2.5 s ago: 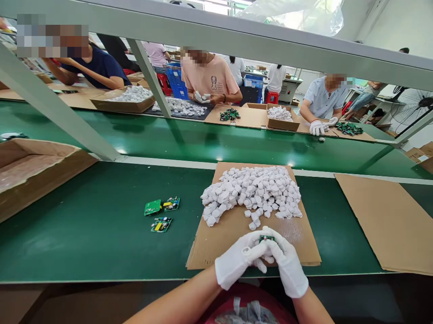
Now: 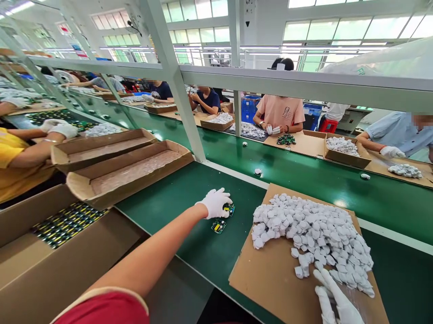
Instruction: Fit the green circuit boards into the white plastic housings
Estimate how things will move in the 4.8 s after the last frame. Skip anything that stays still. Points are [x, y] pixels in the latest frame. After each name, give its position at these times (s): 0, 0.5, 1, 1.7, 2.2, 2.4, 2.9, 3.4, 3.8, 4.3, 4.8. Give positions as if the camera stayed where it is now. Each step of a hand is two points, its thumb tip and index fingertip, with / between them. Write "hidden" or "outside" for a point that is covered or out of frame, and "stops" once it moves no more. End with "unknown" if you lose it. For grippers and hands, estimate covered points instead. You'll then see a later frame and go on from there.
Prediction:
green circuit board: [229, 209] [264, 243] [293, 275] [303, 267] [299, 269] [299, 270] [307, 278] [314, 290] [314, 291] [313, 288] [322, 298]
left hand: [226, 217]/[231, 207] [265, 239]/[265, 237] [292, 264]/[294, 269] [303, 261]/[301, 261] [296, 263]/[299, 263] [297, 263]/[301, 266] [309, 282]/[310, 274] [320, 306]/[320, 285] [321, 308]/[320, 283] [331, 312]/[326, 302] [334, 309]/[333, 309]
right hand: [319, 289]/[317, 268] [316, 282]/[310, 265] [309, 286]/[305, 274] [326, 289]/[327, 282] [319, 323]/[324, 287] outside/[315, 289] [331, 309]/[328, 283] [334, 312]/[329, 300] [326, 309]/[319, 297] [323, 307]/[317, 292] [321, 307]/[325, 282]

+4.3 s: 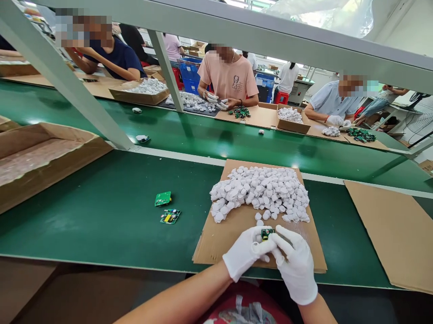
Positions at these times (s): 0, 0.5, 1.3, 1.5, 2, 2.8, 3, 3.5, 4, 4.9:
green circuit board: [267, 234] [275, 239] [272, 240] [274, 243] [276, 250] [274, 252] [277, 249] [276, 240] [277, 240] [264, 225]
white plastic housing: [273, 238] [274, 244] [273, 248] [273, 248] [280, 247] [280, 251] [281, 250] [276, 246] [277, 247] [264, 232]
left hand: [280, 244]/[278, 240] [282, 242]/[283, 242] [284, 248]/[277, 250] [282, 249]/[279, 249] [273, 244]/[280, 238] [274, 248]/[279, 249] [277, 247]/[283, 240] [280, 245]/[283, 247] [274, 240]/[278, 248] [266, 238]/[270, 223]
right hand: [277, 244]/[272, 236] [275, 244]/[278, 226] [269, 255]/[266, 238] [271, 252]/[275, 226] [280, 242]/[274, 224] [271, 246]/[267, 225] [281, 242]/[272, 225] [276, 240]/[265, 231] [272, 242]/[265, 229] [280, 232]/[273, 217]

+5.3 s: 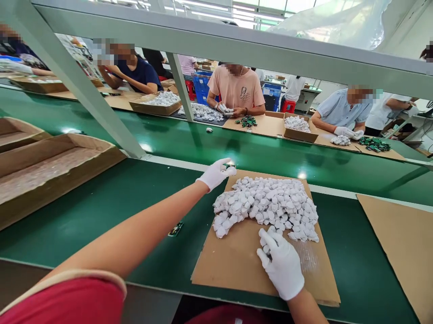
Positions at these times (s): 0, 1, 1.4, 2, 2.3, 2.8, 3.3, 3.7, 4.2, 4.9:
green circuit board: [229, 166] [205, 166] stops
green circuit board: [176, 229] [176, 229] [171, 230] [226, 243] [263, 255] [266, 256] [270, 255] [273, 255] [271, 257] [274, 258]
white plastic housing: [231, 168] [205, 163] stops
left hand: [238, 172]/[232, 161] [203, 191]/[208, 182] [174, 233]/[175, 220] [230, 253]/[231, 234] [271, 274]/[271, 240] [275, 271]/[276, 247] [276, 267]/[279, 246] [280, 263]/[284, 253] [281, 264]/[283, 259] [286, 266]/[285, 270]
right hand: [263, 248]/[260, 231] [278, 255]/[279, 252] [276, 278]/[281, 248] [277, 278]/[278, 247] [292, 257]/[291, 246] [288, 269]/[283, 257] [286, 267]/[282, 257] [282, 266]/[279, 254] [280, 265]/[276, 252] [279, 273]/[289, 243]

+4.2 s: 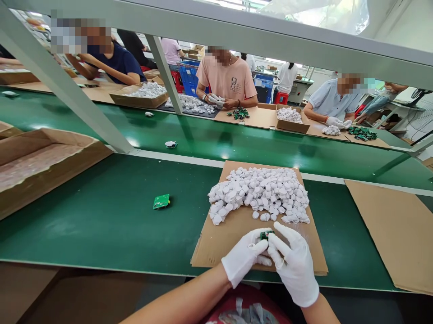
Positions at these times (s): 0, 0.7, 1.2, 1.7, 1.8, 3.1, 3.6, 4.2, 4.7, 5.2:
green circuit board: [265, 237] [267, 238] [273, 242] [267, 240] [268, 237] [267, 253] [269, 243] [268, 244] [269, 244] [271, 241]
white plastic housing: [271, 239] [268, 244] [273, 248] [270, 248] [267, 243] [272, 251] [271, 249] [267, 252] [269, 251] [270, 247]
left hand: [274, 241]/[276, 238] [278, 242]/[278, 247] [276, 241]/[275, 251] [281, 244]/[279, 250] [280, 241]/[279, 249] [270, 248]/[274, 256] [274, 251]/[281, 246] [277, 250]/[279, 250] [279, 250]/[280, 256] [279, 249]/[278, 254]
right hand: [273, 243]/[269, 233] [272, 250]/[281, 223] [269, 252]/[275, 224] [273, 255]/[272, 235] [275, 252]/[278, 227] [272, 248]/[264, 229] [270, 243]/[266, 227] [271, 243]/[267, 229] [265, 247]/[265, 229] [273, 242]/[268, 227]

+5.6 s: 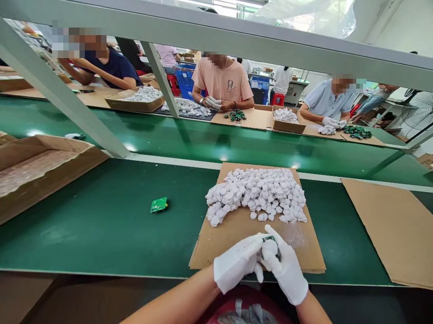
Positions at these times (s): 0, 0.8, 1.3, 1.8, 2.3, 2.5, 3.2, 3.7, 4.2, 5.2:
green circuit board: [270, 242] [260, 232] [212, 144] [178, 147] stops
green circuit board: [159, 205] [159, 205] [159, 205] [159, 205] [160, 203] [159, 202] [237, 237] [255, 230] stops
white plastic housing: [269, 248] [259, 239] [217, 150] [189, 147] stops
left hand: [269, 241]/[276, 251] [270, 245]/[271, 241] [224, 154]/[221, 153] [182, 171]/[183, 165] [166, 212]/[166, 193] [170, 206]/[168, 196] [231, 229]/[242, 227] [251, 231]/[258, 222] [251, 231]/[259, 224] [253, 232]/[259, 226]
right hand: [267, 245]/[265, 227] [273, 235]/[267, 217] [277, 226]/[279, 214] unknown

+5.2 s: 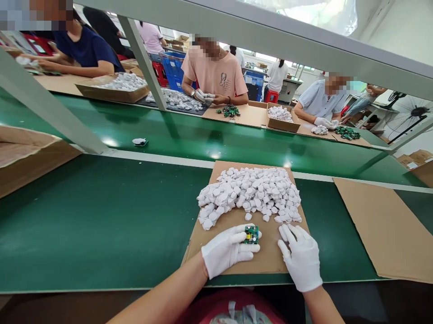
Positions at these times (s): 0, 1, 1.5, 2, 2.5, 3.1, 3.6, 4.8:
green circuit board: [251, 235] [259, 239] [260, 238] [262, 238] [269, 243] [263, 241] [264, 244] [262, 255]
white plastic housing: hidden [267, 242] [265, 242] [262, 245] [267, 249] [262, 248] [263, 249] [266, 255]
left hand: [248, 234]/[255, 227] [266, 249]/[268, 234] [271, 249]/[267, 246] [272, 242]/[267, 250] [269, 239]/[270, 250] [273, 243]/[272, 246] [268, 243]/[268, 251] [268, 258]/[274, 243]
right hand: [283, 240]/[281, 227] [272, 248]/[265, 239] [268, 247]/[263, 240] [268, 249]/[278, 224] [265, 253]/[269, 225] [263, 255]/[257, 244] [262, 249]/[265, 225] [268, 249]/[261, 228]

